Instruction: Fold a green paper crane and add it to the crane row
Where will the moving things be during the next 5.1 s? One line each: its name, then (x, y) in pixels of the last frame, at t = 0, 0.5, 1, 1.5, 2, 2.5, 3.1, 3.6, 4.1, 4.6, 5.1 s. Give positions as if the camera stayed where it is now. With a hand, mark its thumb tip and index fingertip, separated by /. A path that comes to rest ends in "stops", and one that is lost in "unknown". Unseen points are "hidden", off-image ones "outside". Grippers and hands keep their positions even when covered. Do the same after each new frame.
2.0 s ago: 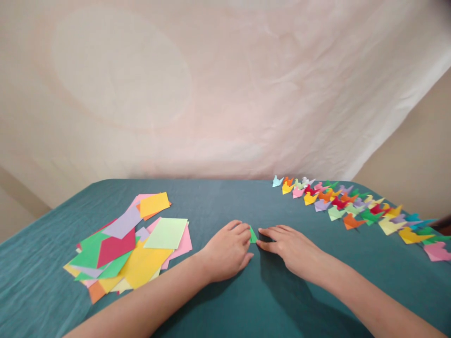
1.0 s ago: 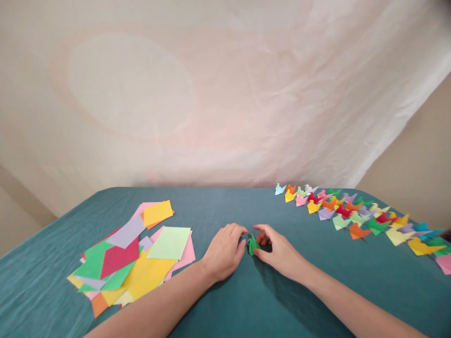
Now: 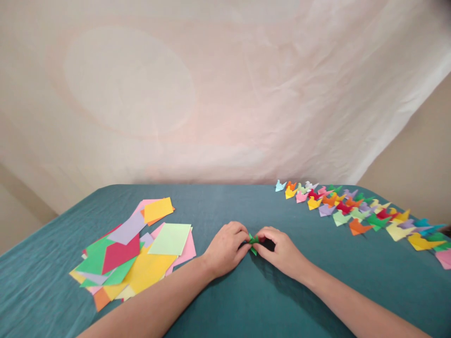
left hand: (250, 246)/(252, 245) (249, 246)/(251, 245) (249, 244)/(249, 245) (253, 246)/(253, 243) (253, 242)/(252, 248) (252, 241)/(252, 249) (252, 238)/(254, 244) stops
right hand: (257, 245)/(257, 247) (256, 246)/(256, 248) (255, 245)/(256, 249) (255, 240)/(253, 243) (256, 238)/(253, 241) (256, 237)/(256, 242) (257, 236)/(258, 240) (256, 237)/(258, 241) stops

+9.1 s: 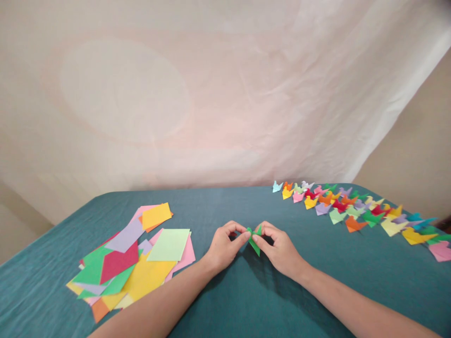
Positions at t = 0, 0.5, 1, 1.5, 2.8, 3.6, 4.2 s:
left hand: (249, 234)/(248, 238) (249, 233)/(248, 238) (249, 235)/(248, 238) (249, 236)/(249, 241) (249, 237)/(248, 240) (247, 244)/(248, 240) (251, 252)/(251, 239)
right hand: (256, 236)/(259, 246) (256, 235)/(258, 246) (256, 236)/(259, 245) (257, 236)/(259, 245) (257, 234)/(261, 242) (254, 240)/(256, 245) (250, 245)/(248, 242)

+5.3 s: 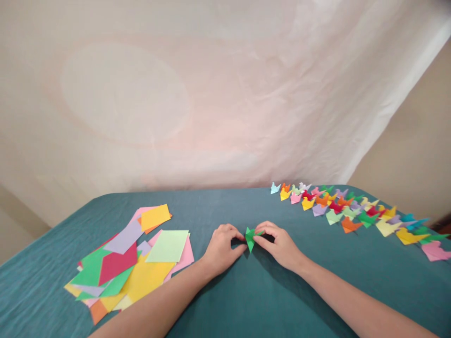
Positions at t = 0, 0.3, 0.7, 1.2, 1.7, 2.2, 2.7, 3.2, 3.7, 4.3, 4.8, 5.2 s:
green paper crane: (250, 238) (245, 244) (245, 243) (248, 239) (249, 242) (250, 242) (249, 242) (250, 241) (256, 235) (367, 212) (409, 236) (403, 240)
left hand: (244, 246)/(245, 241) (248, 251)/(247, 248) (249, 250)/(244, 253) (235, 244)/(245, 232) (244, 248)/(248, 241) (241, 247)/(248, 238) (244, 248)/(250, 239) (236, 246)/(248, 235) (230, 238)/(242, 230) (229, 239)/(242, 231) stops
right hand: (256, 238)/(254, 240) (252, 245)/(250, 248) (253, 246)/(250, 250) (256, 239)/(255, 244) (250, 246)/(248, 241) (248, 254)/(248, 230) (259, 244)/(254, 233) (255, 245)/(250, 235) (257, 232)/(255, 234) (363, 215)/(353, 214) (411, 240)/(401, 236) (404, 239)/(394, 237)

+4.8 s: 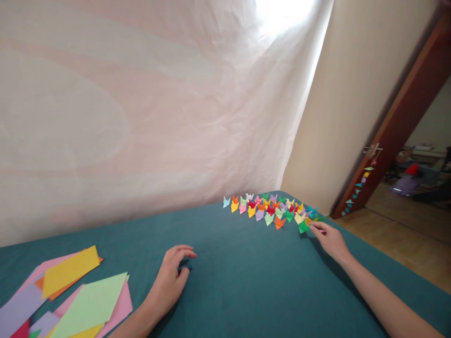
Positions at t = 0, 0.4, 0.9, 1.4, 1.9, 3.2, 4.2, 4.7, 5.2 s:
green paper crane: (303, 227) (302, 230) (293, 228) (289, 226) (291, 231) stops
golden yellow paper sheet: (81, 333) (81, 333) (81, 333) (81, 333) (81, 333) (81, 333) outside outside outside
right hand: (312, 228)/(309, 226) (310, 228)/(306, 228) (300, 227)/(297, 227) (294, 229)/(294, 230) (296, 227)/(297, 223) (197, 287)/(189, 292) stops

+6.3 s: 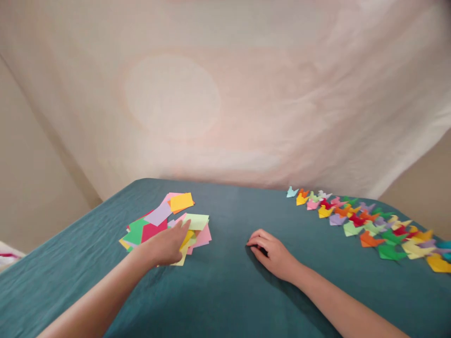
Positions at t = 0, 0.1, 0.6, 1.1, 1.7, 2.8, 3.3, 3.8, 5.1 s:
golden yellow paper sheet: (186, 238) (188, 238) hidden hidden hidden (181, 224) (182, 225) (182, 227) (182, 221)
pale yellow paper sheet: (181, 257) (182, 255) hidden hidden (178, 253) hidden (184, 243) (180, 242) (191, 233)

